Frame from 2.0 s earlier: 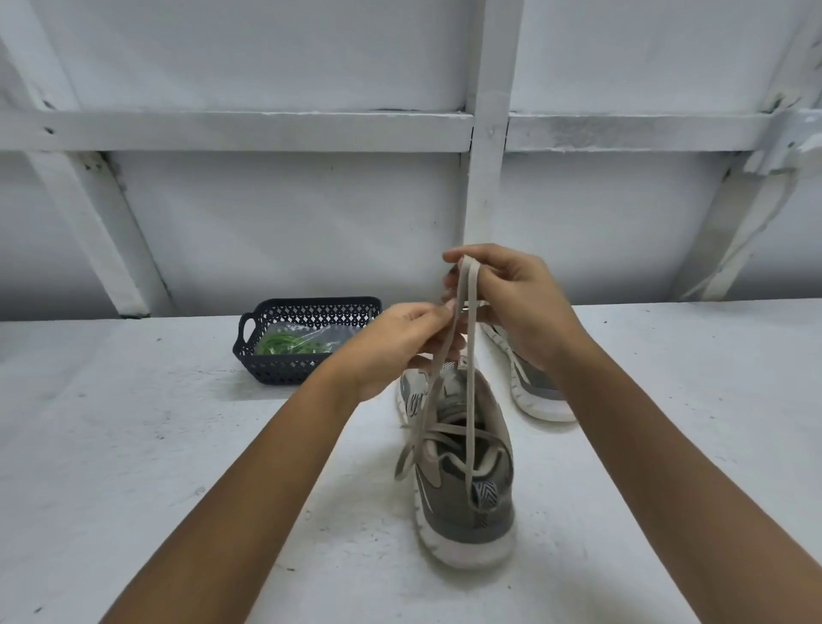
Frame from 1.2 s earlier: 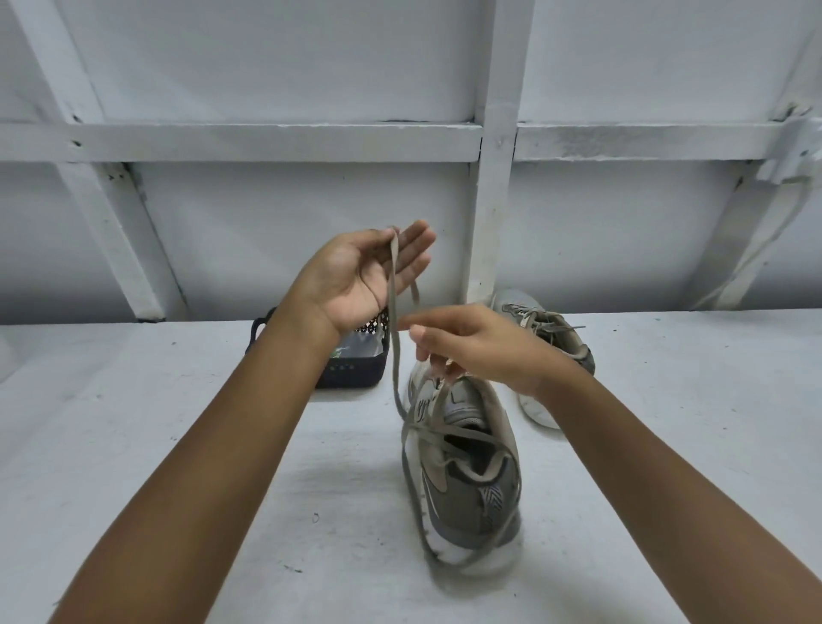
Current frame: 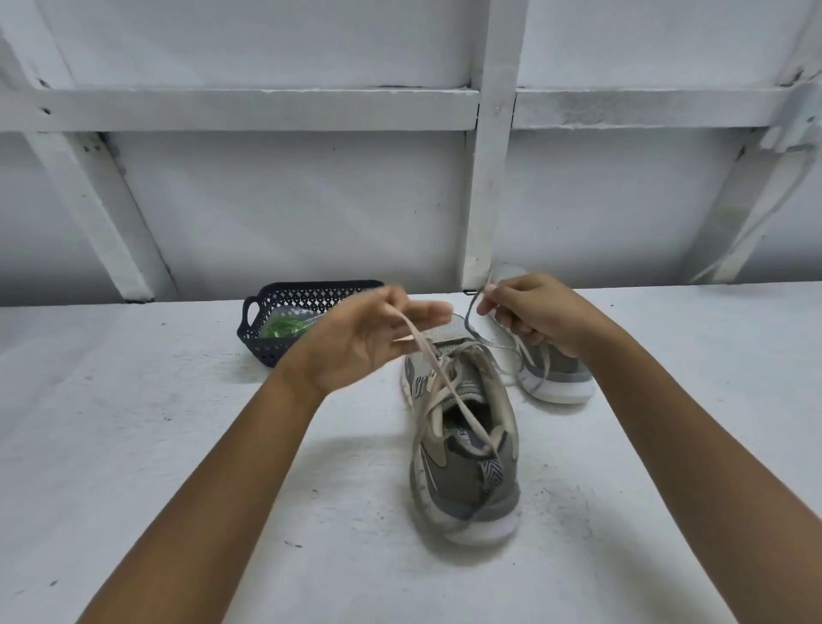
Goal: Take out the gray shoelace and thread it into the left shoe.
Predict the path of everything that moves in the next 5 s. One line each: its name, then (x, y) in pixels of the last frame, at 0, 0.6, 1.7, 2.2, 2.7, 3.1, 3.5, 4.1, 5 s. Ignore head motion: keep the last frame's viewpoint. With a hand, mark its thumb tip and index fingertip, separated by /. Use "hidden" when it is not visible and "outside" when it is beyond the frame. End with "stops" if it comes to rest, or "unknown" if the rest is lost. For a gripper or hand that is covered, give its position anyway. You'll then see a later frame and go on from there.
gray shoelace: (443, 376) (433, 410) (419, 426) (429, 401) (429, 401) (434, 404) (441, 394) stops
left hand: (413, 327)/(400, 322) (430, 359)/(439, 359) (368, 429)/(364, 431) (502, 321)/(501, 348) (471, 262)/(480, 281) (469, 343)/(460, 354) (458, 315)/(458, 317) (453, 343)/(461, 349) (452, 353)/(459, 366)
right hand: (485, 286)/(481, 316) (478, 275)/(469, 302) (481, 290)/(472, 317) (500, 227)/(483, 236) (474, 323)/(462, 316) (495, 326)/(491, 325) (485, 338)/(485, 331) (480, 338)/(477, 334) (474, 343)/(474, 354)

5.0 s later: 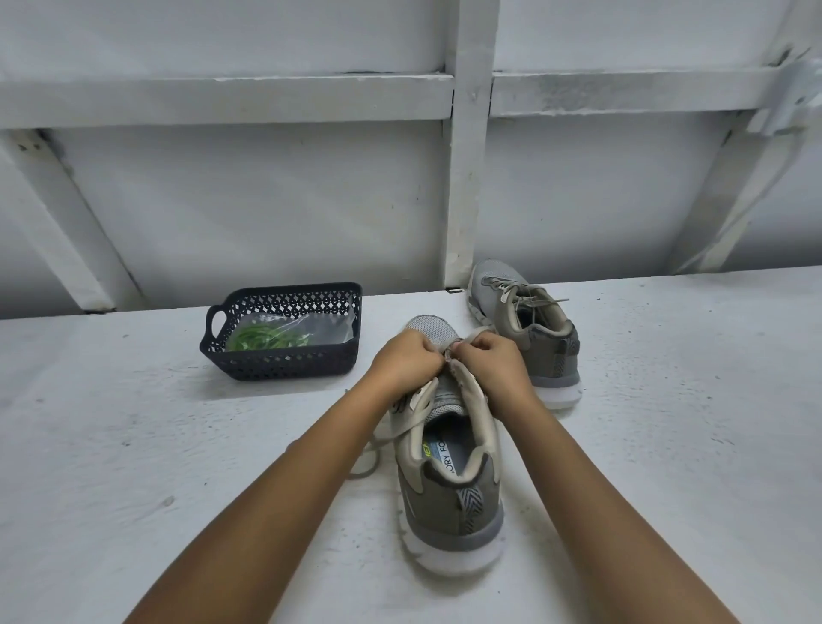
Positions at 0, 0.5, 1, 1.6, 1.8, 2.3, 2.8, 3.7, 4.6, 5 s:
gray shoelace: (421, 409) (420, 363) (408, 409) (412, 407) (410, 406) (409, 403) (400, 418) (408, 409) (397, 422) (370, 457)
left hand: (433, 359)/(440, 373) (316, 292)/(310, 298) (422, 344)/(425, 338) (421, 356)/(418, 366) (419, 357)/(426, 365) (413, 360)/(414, 363) (373, 419)/(378, 434) (428, 351)/(428, 359) (430, 373)/(429, 382) (443, 413)/(460, 418)
right hand: (455, 348)/(455, 360) (483, 338)/(473, 345) (486, 333)/(476, 343) (483, 337)/(476, 344) (481, 338)/(473, 346) (478, 341)/(472, 349) (455, 348)/(450, 353) (460, 345)/(459, 340) (466, 347)/(451, 343) (467, 345)/(452, 347)

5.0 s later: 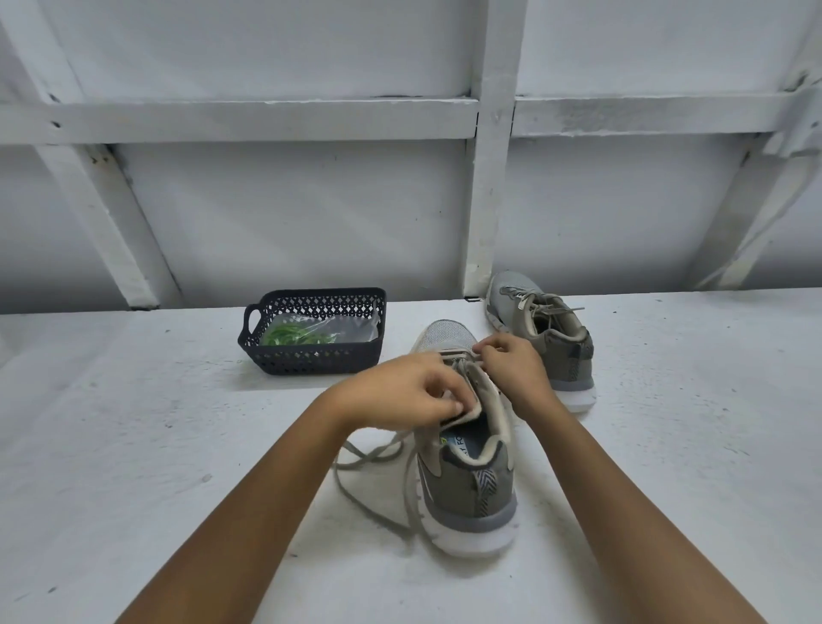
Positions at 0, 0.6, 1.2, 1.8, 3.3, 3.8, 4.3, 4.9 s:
gray shoelace: (392, 448) (403, 425) (422, 390) (429, 382) (431, 391) (431, 390) (448, 379) (463, 371)
left hand: (462, 405)/(478, 412) (407, 357)/(421, 352) (387, 232)/(405, 216) (429, 307)/(439, 317) (427, 356)/(423, 355) (431, 351)/(428, 383) (452, 380)/(437, 345) (427, 381)/(423, 344)
right hand: (485, 349)/(470, 350) (493, 343)/(475, 342) (407, 318)/(400, 345) (426, 273)/(428, 303) (446, 360)/(439, 358) (446, 362)/(438, 361) (454, 355)/(455, 365) (519, 305)/(530, 324)

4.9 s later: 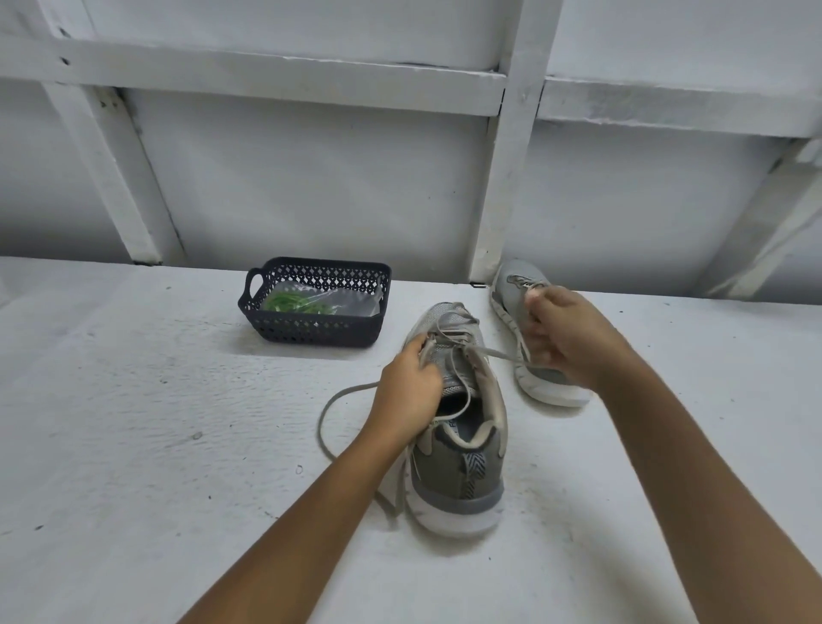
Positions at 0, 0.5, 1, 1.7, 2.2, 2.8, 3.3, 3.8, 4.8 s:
gray shoelace: (462, 354) (455, 370) (450, 357) (455, 374) (446, 361) (433, 379) (436, 373) (439, 374) (476, 344)
left hand: (425, 360)/(424, 323) (425, 360)/(429, 328) (426, 360)/(427, 324) (425, 362)/(428, 325) (430, 357)/(429, 324) (429, 339)/(440, 338) (426, 316)/(427, 315) (431, 330)/(427, 332) (496, 298)/(510, 322)
right hand: (526, 293)/(535, 312) (440, 333)/(455, 339) (494, 297)/(499, 308) (442, 337)/(444, 345) (451, 392)/(457, 399) (449, 366)/(446, 364) (451, 364)/(460, 371) (452, 391)/(473, 398) (476, 233)/(458, 228)

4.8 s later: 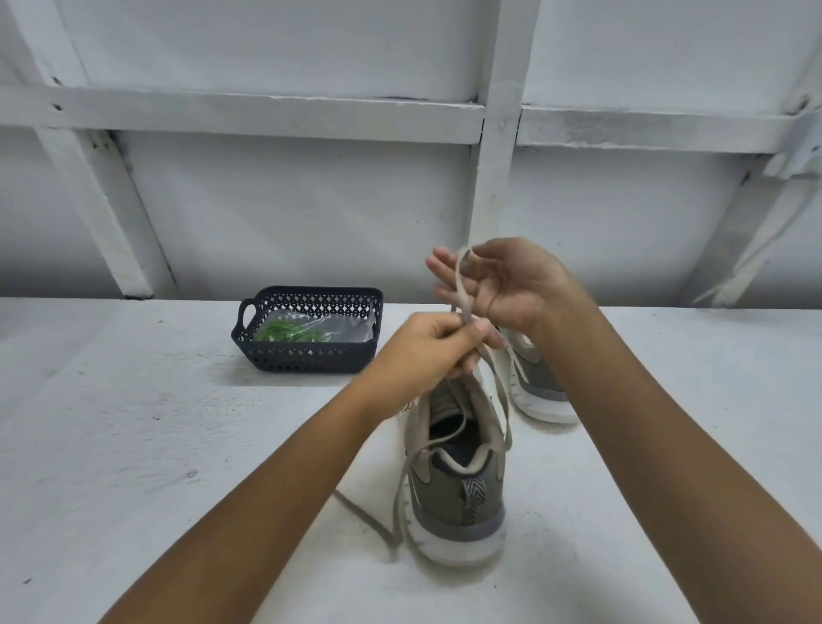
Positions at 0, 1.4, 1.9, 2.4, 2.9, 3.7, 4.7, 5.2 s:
gray shoelace: (469, 367) (450, 394) (451, 394) (449, 393) (434, 375) (432, 397) (429, 429) (425, 429)
left hand: (486, 321)/(501, 344) (458, 374)/(464, 383) (458, 374)/(470, 372) (428, 363)/(442, 370) (324, 304)/(326, 307) (451, 353)/(447, 367) (453, 367)/(447, 366) (469, 386)/(469, 393)
right hand: (463, 258)/(445, 255) (471, 356)/(469, 352) (468, 358)/(466, 356) (476, 355)/(478, 367) (498, 361)/(489, 358) (495, 352)/(484, 357) (470, 362)/(467, 364) (466, 363)/(460, 364)

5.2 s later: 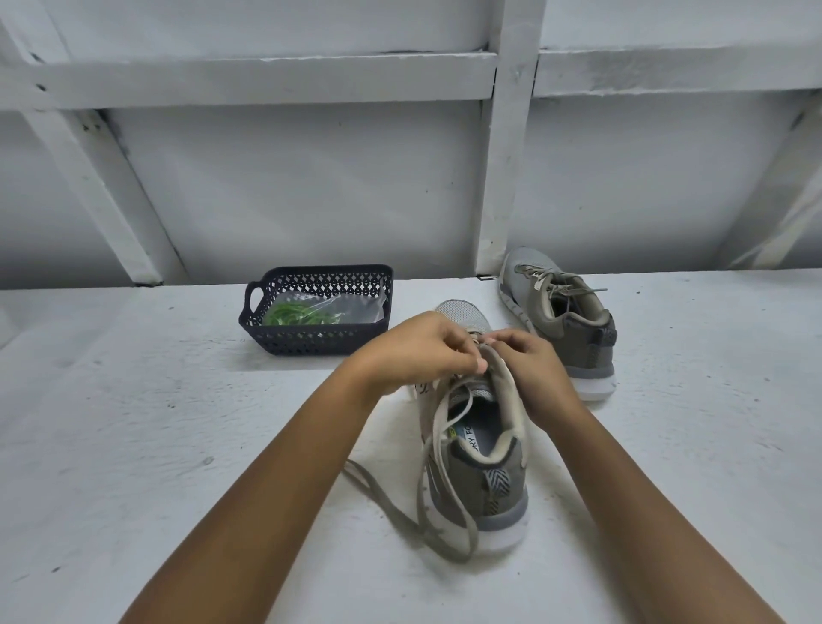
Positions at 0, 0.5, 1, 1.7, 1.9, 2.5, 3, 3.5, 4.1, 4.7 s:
gray shoelace: (441, 412) (436, 443) (439, 417) (419, 383) (423, 361) (441, 354) (441, 390) stops
left hand: (486, 367)/(486, 375) (477, 407)/(486, 411) (458, 355)/(453, 361) (403, 219)/(432, 205) (390, 241)/(403, 245) (413, 362)/(434, 359) (412, 328)/(418, 327) (434, 331)/(432, 337) (439, 327)/(430, 345) (429, 338)/(429, 374)
right hand: (482, 340)/(477, 342) (487, 340)/(478, 339) (494, 337)/(480, 340) (374, 344)/(379, 360) (419, 277)/(416, 295) (505, 219)/(500, 221) (431, 339)/(464, 358) (452, 348)/(450, 360) stops

